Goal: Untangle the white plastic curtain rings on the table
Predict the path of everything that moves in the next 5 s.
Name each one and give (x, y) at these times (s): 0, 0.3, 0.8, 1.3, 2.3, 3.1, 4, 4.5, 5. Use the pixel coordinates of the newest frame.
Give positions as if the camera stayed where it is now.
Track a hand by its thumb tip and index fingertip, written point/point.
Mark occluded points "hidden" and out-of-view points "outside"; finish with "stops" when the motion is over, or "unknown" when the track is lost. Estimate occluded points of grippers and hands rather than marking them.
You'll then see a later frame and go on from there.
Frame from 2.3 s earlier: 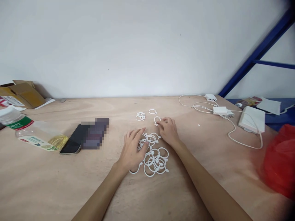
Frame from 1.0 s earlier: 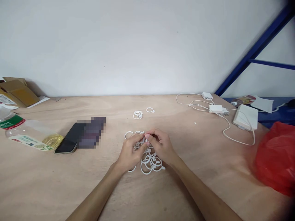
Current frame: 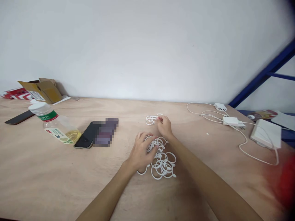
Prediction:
white curtain ring: (153, 120) (156, 124) (159, 141) (161, 144) hidden hidden hidden hidden hidden
white curtain ring: (149, 122) (149, 122) (149, 122) (149, 122) (152, 124) (157, 141) (159, 144) hidden hidden
white curtain ring: (150, 118) (150, 118) (150, 118) (150, 118) (150, 118) (150, 118) (150, 118) (150, 121) (152, 130)
left hand: (157, 146)/(159, 137) (153, 140)/(152, 129) (159, 144)/(158, 136) (162, 148)/(161, 143) (157, 146)/(161, 139) (160, 146)/(157, 136) (160, 146)/(158, 141) (152, 141)/(151, 133) (152, 140)/(153, 127)
right hand: (158, 118)/(156, 119) (163, 124)/(161, 127) (163, 137)/(161, 137) (162, 138)/(161, 144) (157, 126)/(154, 125) (164, 139)/(162, 135) (163, 138)/(160, 141) (152, 125)/(153, 124) (157, 130)/(157, 135)

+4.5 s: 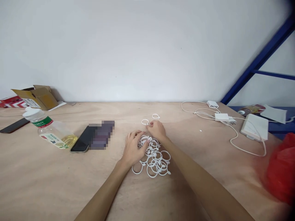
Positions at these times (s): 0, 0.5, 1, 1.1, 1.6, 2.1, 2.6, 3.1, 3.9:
white curtain ring: (145, 122) (146, 130) (151, 139) (151, 139) (149, 142) hidden hidden hidden hidden
white curtain ring: (155, 116) (155, 116) (155, 116) (155, 116) (155, 116) (155, 116) (155, 119) (151, 128) (159, 129)
left hand: (147, 141)/(146, 132) (147, 139)/(146, 127) (151, 144)/(151, 135) (151, 143)/(150, 135) (151, 143)/(152, 138) (145, 139)/(148, 134) (144, 138)/(147, 134) (147, 138)/(144, 126) (156, 147)/(155, 137)
right hand: (147, 125)/(148, 124) (151, 129)/(152, 134) (153, 134)/(156, 142) (153, 134)/(154, 140) (152, 137)/(151, 138) (153, 123)/(151, 122) (158, 122)/(156, 120) (156, 132)/(152, 133) (157, 139)/(153, 138)

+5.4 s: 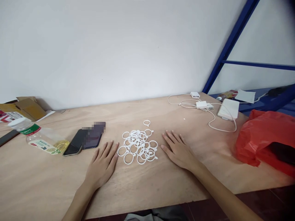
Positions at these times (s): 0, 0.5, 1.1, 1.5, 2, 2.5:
pile of white curtain rings: (138, 147) (138, 147) (143, 134) (157, 122) (164, 122) (164, 122)
white curtain ring: (147, 123) (147, 123) (147, 123) (163, 114) (165, 113) (165, 113)
white curtain ring: (126, 135) (126, 135) (126, 135) (126, 135) (127, 131) (147, 124)
right hand: (163, 146)/(162, 134) (155, 145)/(156, 133) (131, 139)/(133, 131) (147, 123)/(148, 119) (126, 138)/(126, 130) (149, 127)/(148, 125)

